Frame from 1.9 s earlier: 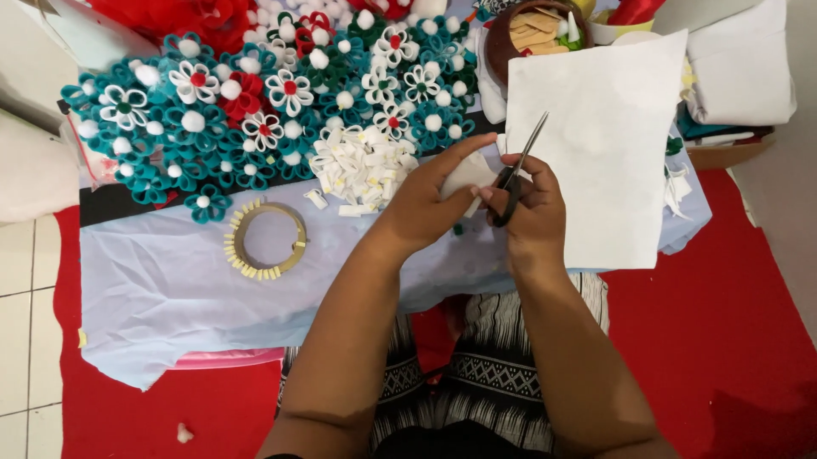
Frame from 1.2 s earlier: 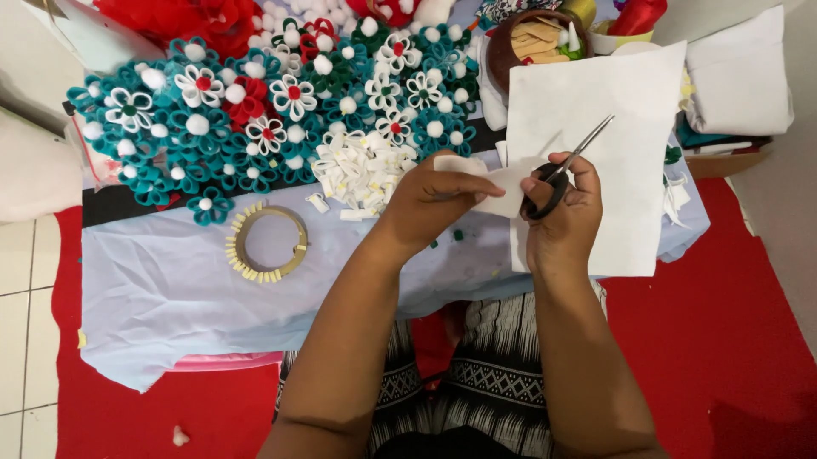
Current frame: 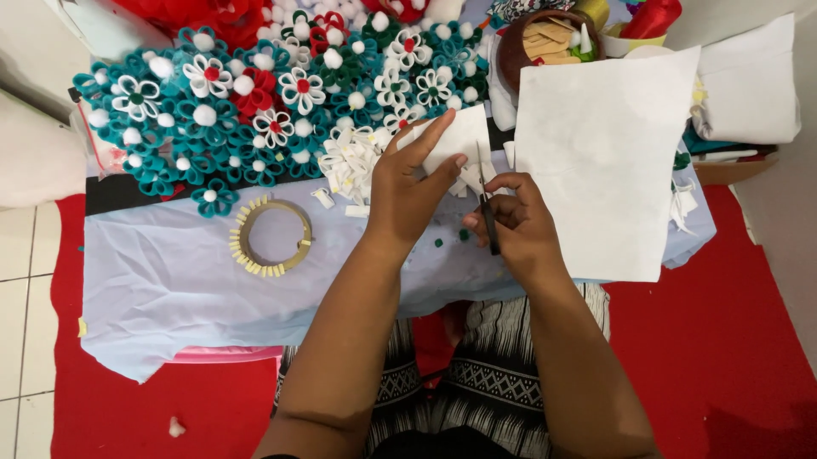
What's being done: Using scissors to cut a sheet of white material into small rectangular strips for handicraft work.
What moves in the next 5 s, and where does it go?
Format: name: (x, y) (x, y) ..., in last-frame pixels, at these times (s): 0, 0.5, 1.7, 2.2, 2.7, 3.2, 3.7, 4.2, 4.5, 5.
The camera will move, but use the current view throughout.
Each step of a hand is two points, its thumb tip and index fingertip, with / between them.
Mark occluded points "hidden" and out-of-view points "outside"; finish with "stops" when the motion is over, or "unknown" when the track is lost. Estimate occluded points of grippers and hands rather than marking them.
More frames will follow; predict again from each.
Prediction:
black-handled scissors: (485, 198) (484, 197) (491, 191) (494, 190) (497, 187) (504, 185) (484, 203) (483, 200) (482, 198) (488, 194)
small white felt piece: (453, 138) (453, 136) (464, 146) (467, 154) (469, 158) (461, 153) (440, 135) (454, 148) (453, 147) (464, 157)
left hand: (466, 158)/(450, 109) (464, 157)/(449, 109) (475, 166)/(461, 114) (481, 174)/(471, 118) (483, 177)/(477, 123) (473, 172)/(467, 118) (457, 160)/(440, 106) (471, 165)/(454, 111) (471, 165)/(454, 111) (484, 177)/(472, 122)
right hand: (465, 219)/(488, 193) (464, 219)/(487, 192) (468, 211)/(492, 179) (471, 207)/(502, 166) (473, 204)/(503, 163) (480, 197)/(507, 162) (466, 224)/(483, 191) (464, 221)/(480, 194) (463, 220)/(479, 194) (467, 216)/(496, 167)

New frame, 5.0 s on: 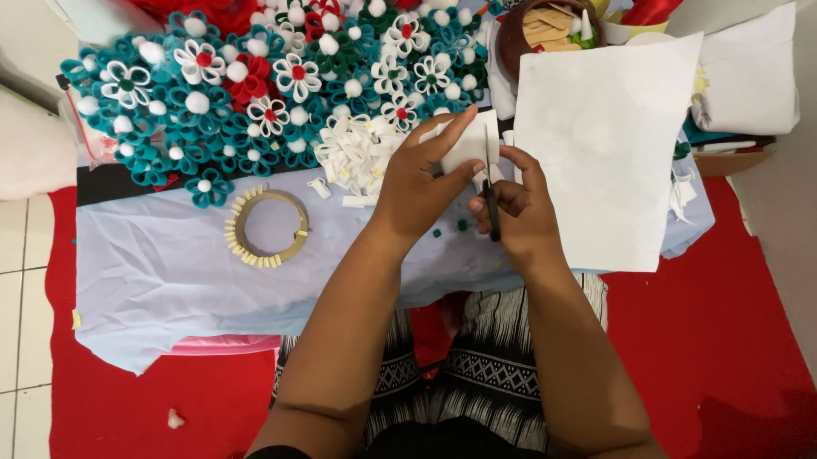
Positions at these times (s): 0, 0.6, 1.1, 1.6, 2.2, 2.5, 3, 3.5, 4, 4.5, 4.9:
small white felt piece: (465, 143) (470, 148) (452, 139) (455, 127) (452, 127) (454, 126) (460, 129) (458, 129) (457, 126) (468, 138) (470, 139)
left hand: (485, 164)/(474, 106) (491, 173)/(487, 117) (458, 150)/(467, 103) (461, 140)/(469, 113) (460, 144)/(465, 114) (465, 148)/(460, 109) (476, 147)/(461, 103) (476, 146)/(459, 100) (474, 143)/(457, 99) (483, 155)/(472, 108) (484, 157)/(474, 110)
right hand: (467, 204)/(497, 154) (473, 192)/(499, 149) (463, 202)/(486, 166) (471, 195)/(481, 173) (462, 208)/(471, 180) (461, 208)/(469, 181) (465, 203)/(471, 177) (467, 204)/(473, 178) (461, 202)/(469, 177) (473, 193)/(496, 159) (472, 194)/(500, 152)

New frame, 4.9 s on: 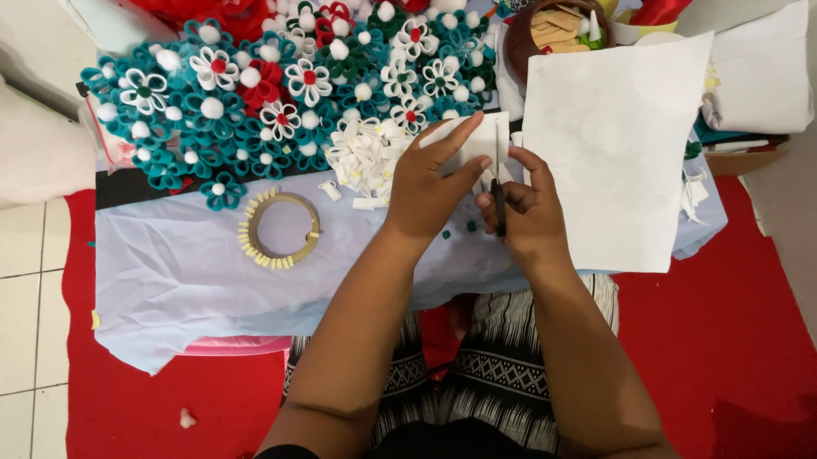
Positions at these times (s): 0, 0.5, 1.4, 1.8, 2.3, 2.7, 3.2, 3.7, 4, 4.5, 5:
small white felt piece: (474, 142) (475, 148) (454, 123) (458, 129) (463, 130) (464, 130) (459, 131) (466, 138) (473, 144) (471, 143) (447, 123)
left hand: (488, 159)/(477, 113) (489, 173)/(489, 126) (467, 143)/(458, 95) (473, 146)/(461, 94) (479, 149)/(465, 93) (480, 148)/(467, 95) (478, 148)/(466, 95) (486, 159)/(477, 102) (494, 166)/(488, 108) (489, 164)/(488, 108) (454, 140)/(450, 101)
right hand: (477, 196)/(504, 154) (479, 189)/(503, 155) (469, 207)/(486, 174) (468, 204)/(482, 179) (472, 203)/(483, 174) (472, 200)/(484, 173) (470, 203)/(482, 176) (470, 197)/(499, 146) (474, 193)/(504, 140) (476, 189)/(499, 152) (466, 202)/(483, 170)

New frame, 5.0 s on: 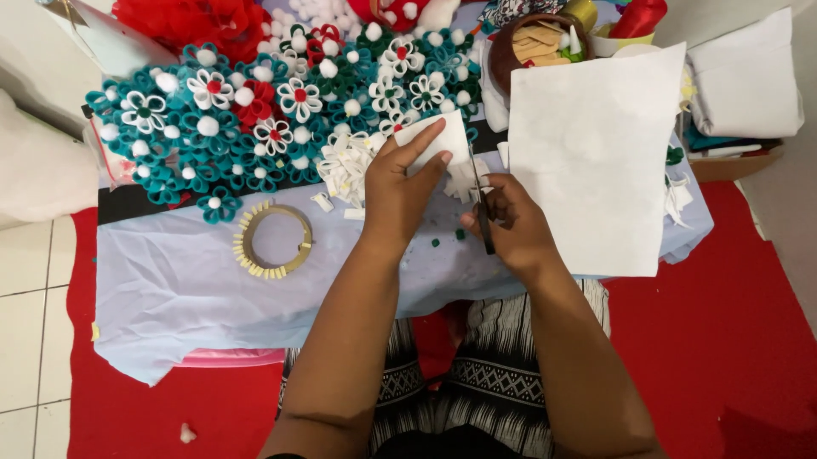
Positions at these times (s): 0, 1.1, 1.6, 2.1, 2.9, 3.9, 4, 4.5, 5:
small white felt piece: (437, 142) (443, 143) (456, 151) (464, 162) (445, 144) (454, 155) (456, 157) stops
left hand: (444, 156)/(439, 120) (454, 160)/(443, 123) (473, 168)/(463, 127) (482, 177)/(478, 137) (451, 163)/(442, 120) (461, 173)/(451, 122) (463, 174)/(455, 125) (468, 181)/(461, 127) (451, 175)/(460, 129)
right hand: (458, 216)/(475, 185) (459, 214)/(470, 190) (464, 209)/(487, 166) (469, 202)/(496, 159) (453, 222)/(474, 170) (457, 215)/(482, 163) (458, 214)/(485, 161) (460, 208)/(485, 159) (464, 207)/(492, 159)

